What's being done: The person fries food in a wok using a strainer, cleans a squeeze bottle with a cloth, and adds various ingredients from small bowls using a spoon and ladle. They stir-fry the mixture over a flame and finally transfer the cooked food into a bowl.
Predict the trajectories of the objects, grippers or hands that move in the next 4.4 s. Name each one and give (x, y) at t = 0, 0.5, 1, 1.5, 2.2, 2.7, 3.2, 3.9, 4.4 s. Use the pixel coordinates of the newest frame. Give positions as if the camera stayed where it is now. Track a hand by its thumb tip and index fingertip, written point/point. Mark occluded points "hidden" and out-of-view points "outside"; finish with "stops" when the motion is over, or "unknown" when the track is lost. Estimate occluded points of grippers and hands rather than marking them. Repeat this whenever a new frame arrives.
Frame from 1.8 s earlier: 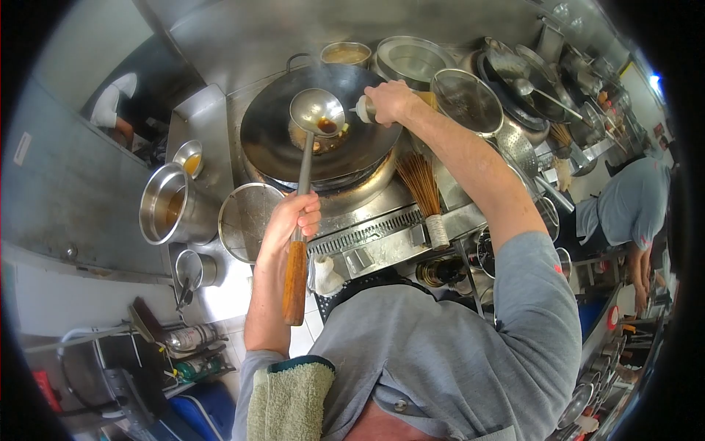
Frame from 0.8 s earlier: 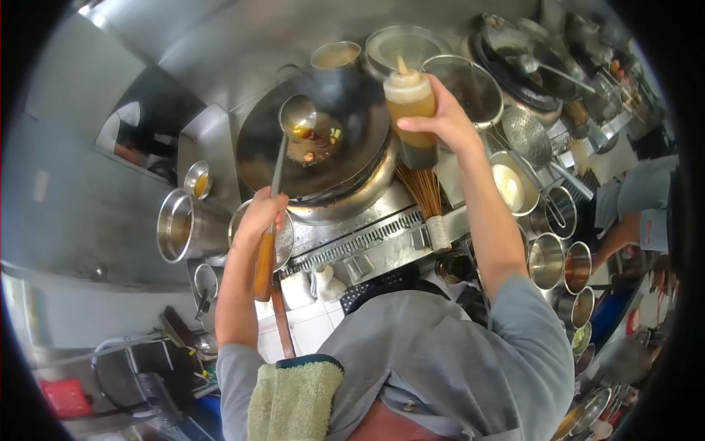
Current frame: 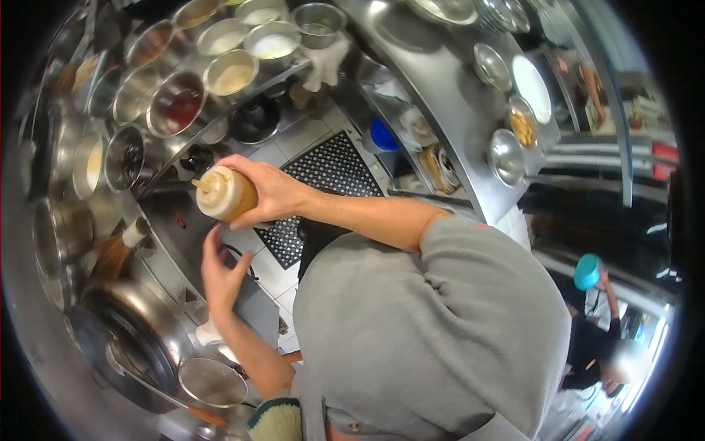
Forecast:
large squeeze bottle of amber sauce: (229, 194) (326, 152) (298, 178) (255, 135) (199, 72) (205, 56) (205, 94) (203, 96) (182, 84)
white paper towel: hidden hidden (381, 96) (342, 88) (291, 60) (283, 83) (343, 21) (239, 60) (230, 86)
left hand: (246, 256)/(219, 231) (358, 170)/(342, 155) (334, 186)/(313, 176) (309, 163)/(281, 137) (227, 113)/(220, 82) (221, 106)/(226, 73) (182, 144)/(246, 84) (203, 141)/(211, 84) (177, 145)/(209, 79)
right hand: (232, 227)/(214, 168) (358, 133)/(342, 102) (376, 99)/(379, 98) (359, 113)/(356, 105) (323, 83)/(289, 3) (326, 93)/(303, 84) (364, 9)/outside (288, 54)/(272, 44) (300, 75)/(284, 73)

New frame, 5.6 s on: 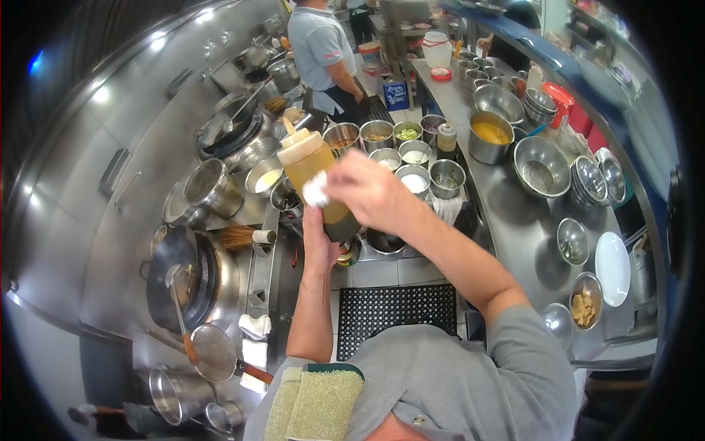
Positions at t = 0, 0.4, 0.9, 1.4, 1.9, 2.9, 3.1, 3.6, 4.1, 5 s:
large squeeze bottle of amber sauce: (315, 182) (312, 182) (304, 183) (308, 183) (293, 188) (300, 134) (307, 127) (326, 121) (314, 97) (354, 141)
white paper towel: (316, 190) (315, 181) (379, 143) (305, 171) (292, 149) (324, 162) (316, 100) (327, 91) (328, 90) (470, 188)
left hand: (305, 205)/(324, 183) (296, 204)/(322, 182) (280, 200)/(329, 184) (288, 203)/(322, 183) (268, 211)/(315, 182) (294, 153)/(313, 124) (307, 140)/(325, 124) (332, 126)/(337, 117) (311, 107)/(322, 86) (362, 151)/(354, 135)
right hand: (344, 193)/(334, 187) (340, 186)/(332, 179) (377, 145)/(375, 143) (332, 180)/(323, 174) (311, 165)/(308, 156) (338, 158)/(334, 154) (332, 109)/(329, 101) (339, 97)/(336, 91) (335, 98)/(336, 94) (474, 189)/(475, 181)

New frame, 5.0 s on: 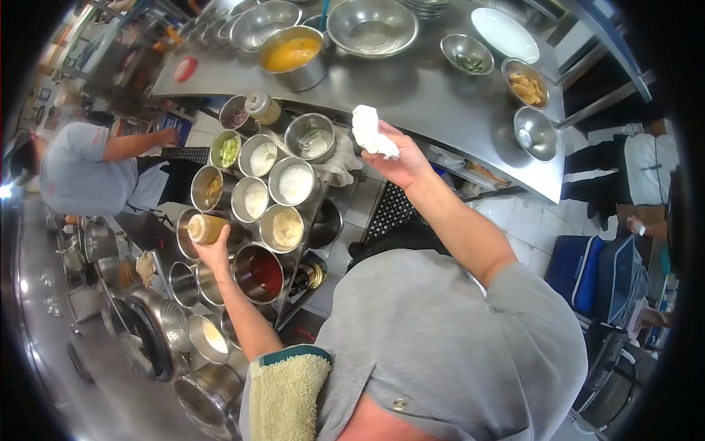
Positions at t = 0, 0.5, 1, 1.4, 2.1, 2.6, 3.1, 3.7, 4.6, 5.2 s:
white paper towel: (372, 132) (412, 142) (499, 149) (550, 179) (526, 190) (546, 127) (587, 108) hidden hidden hidden
left hand: (226, 226)/(201, 224) (431, 180)/(387, 145) (495, 162)/(490, 144) (538, 187)/(547, 175) (519, 202)/(521, 183) (549, 141)/(542, 122) (584, 119)/(581, 104) (468, 172)/(458, 164) (353, 165)/(338, 156) (412, 341)/(402, 342)
right hand: (378, 127)/(366, 119) (415, 135)/(408, 133) (515, 128)/(493, 126) (558, 141)/(502, 117) (564, 147)/(514, 144) (603, 120)/(570, 69) (599, 100)/(560, 80) (595, 141)/(595, 135) (344, 165)/(339, 156) (261, 128)/(247, 106)

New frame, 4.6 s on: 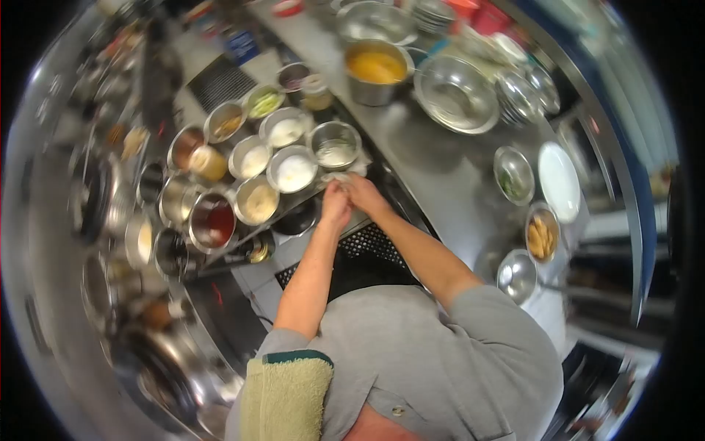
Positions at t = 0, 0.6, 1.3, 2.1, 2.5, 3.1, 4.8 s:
steel ladle with wooden handle: hidden (186, 440) (172, 430) (161, 439) (164, 435) (162, 412) (158, 415)
squeeze bottle of dark oil with grey cap: (316, 93) (311, 90) (119, 266) (118, 384) (108, 368) (234, 119) hidden
left hand: (351, 194)/(346, 177) (295, 364)/(288, 359) (195, 434)/(193, 436) outside/(175, 439) (178, 434)/(179, 433) (174, 424)/(172, 422) (170, 407)/(171, 411)
right hand: (345, 189)/(347, 178) (303, 109)/(307, 83) (115, 278)/(88, 250) (124, 386)/(112, 388) (106, 379)/(87, 356) (215, 128)/(216, 81) (179, 365)/(162, 352)

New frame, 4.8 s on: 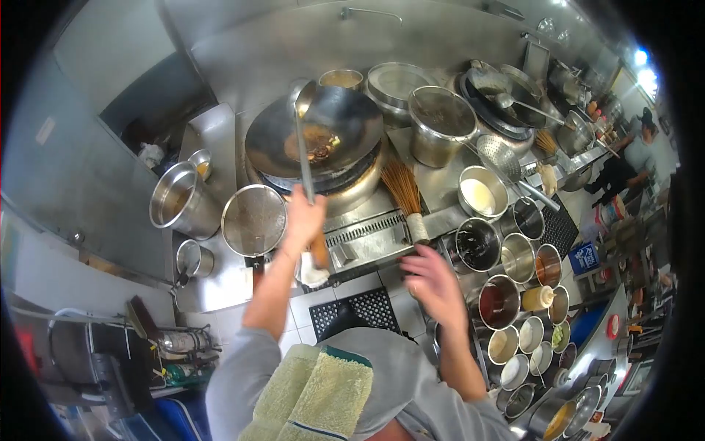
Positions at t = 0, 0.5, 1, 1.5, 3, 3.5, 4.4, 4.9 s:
steel ladle with wooden handle: (305, 165) (348, 140) (350, 150) (342, 144) (398, 56) (512, 106) (521, 232) (525, 232)
left hand: (320, 196)/(308, 188) (308, 228)/(309, 218) (324, 173)/(319, 168) (330, 172)/(325, 173) (317, 225)/(316, 216) (354, 238)/(356, 227) (474, 199)/(473, 198) (477, 197)/(475, 195)
right hand: (421, 287)/(428, 255) (368, 191)/(366, 172) (361, 158)/(359, 160) (351, 152)/(349, 153) (404, 52)/(404, 54) (506, 113)/(508, 114) (524, 259)/(525, 242) (531, 260)/(527, 243)

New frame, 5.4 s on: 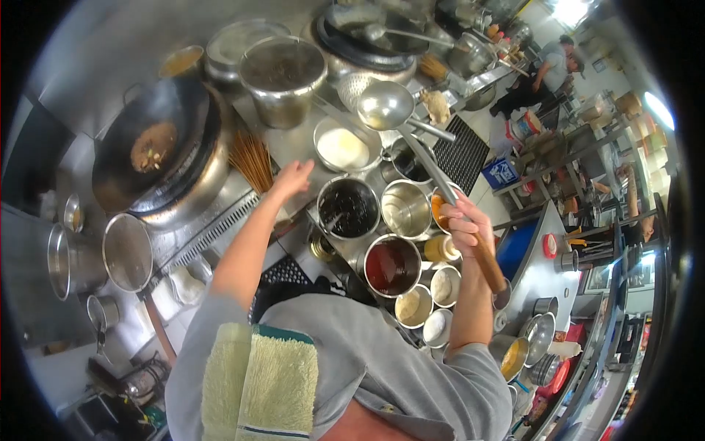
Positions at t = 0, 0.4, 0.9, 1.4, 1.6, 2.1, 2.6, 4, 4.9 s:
steel ladle with wooden handle: (428, 165) (287, 90) (169, 143) hidden hidden hidden (169, 173) hidden hidden
left hand: (311, 168)/(305, 172) (224, 297)/(225, 288) (195, 400)/(194, 396) outside outside outside outside outside outside
right hand: (461, 202)/(447, 184) (353, 116)/(326, 111) (177, 159)/(176, 143) (168, 222)/(172, 211) (173, 279)/(173, 265) (181, 295)/(176, 279) (180, 180)/(171, 164) (183, 211)/(184, 194) (174, 193)/(178, 184)

